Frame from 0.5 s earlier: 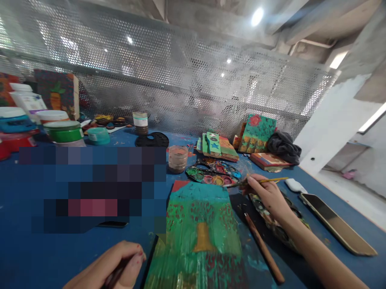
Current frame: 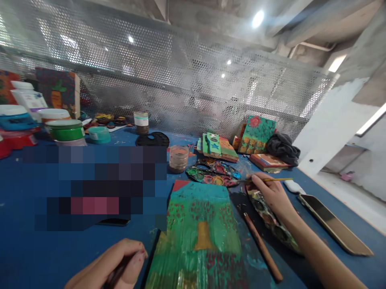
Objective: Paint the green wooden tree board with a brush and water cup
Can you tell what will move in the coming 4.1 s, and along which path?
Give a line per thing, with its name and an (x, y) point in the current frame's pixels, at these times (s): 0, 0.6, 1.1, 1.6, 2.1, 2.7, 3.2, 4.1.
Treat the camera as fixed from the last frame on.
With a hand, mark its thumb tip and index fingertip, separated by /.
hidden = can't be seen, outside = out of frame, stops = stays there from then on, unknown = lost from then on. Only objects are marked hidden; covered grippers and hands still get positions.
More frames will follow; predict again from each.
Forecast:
thin yellow paintbrush: (265, 180) (188, 140) (181, 138) (179, 147) (180, 146) (186, 143) (187, 138) (190, 144)
right hand: (251, 177)/(249, 185) (182, 150)/(186, 149) (179, 151)/(180, 150) (175, 149)/(179, 150) (179, 150)/(181, 153) (180, 145)/(184, 148) (181, 137)/(188, 143) (184, 143)/(189, 150)

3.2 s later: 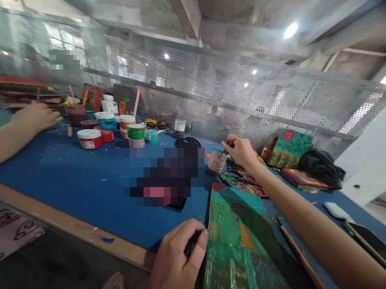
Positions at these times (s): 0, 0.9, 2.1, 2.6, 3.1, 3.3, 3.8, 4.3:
thin yellow paintbrush: (230, 144) (232, 149) (337, 194) (326, 204) (332, 219) (331, 217) (322, 216) (317, 213)
left hand: (206, 229)/(207, 245) (206, 230)/(205, 243) (221, 215)/(215, 222) (226, 162)/(224, 162) (223, 166)/(222, 170) (218, 163)/(221, 171) (223, 162)/(224, 173) (224, 166)/(219, 172)
right hand: (224, 142)/(230, 148) (227, 148)/(231, 154) (333, 185)/(331, 195) (324, 196)/(302, 195) (319, 197)/(303, 204) (320, 199)/(304, 207) (312, 200)/(297, 209) (306, 198)/(294, 205)

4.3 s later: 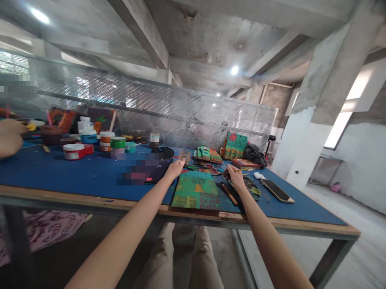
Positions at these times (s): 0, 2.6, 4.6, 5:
thin yellow paintbrush: (234, 172) (239, 163) (235, 158) (243, 164)
green wooden board with painted tree: (197, 189) (197, 189) hidden (202, 178)
right hand: (227, 164)/(226, 172) (233, 157)/(233, 165) (234, 151)/(230, 152) (244, 156)/(239, 155)

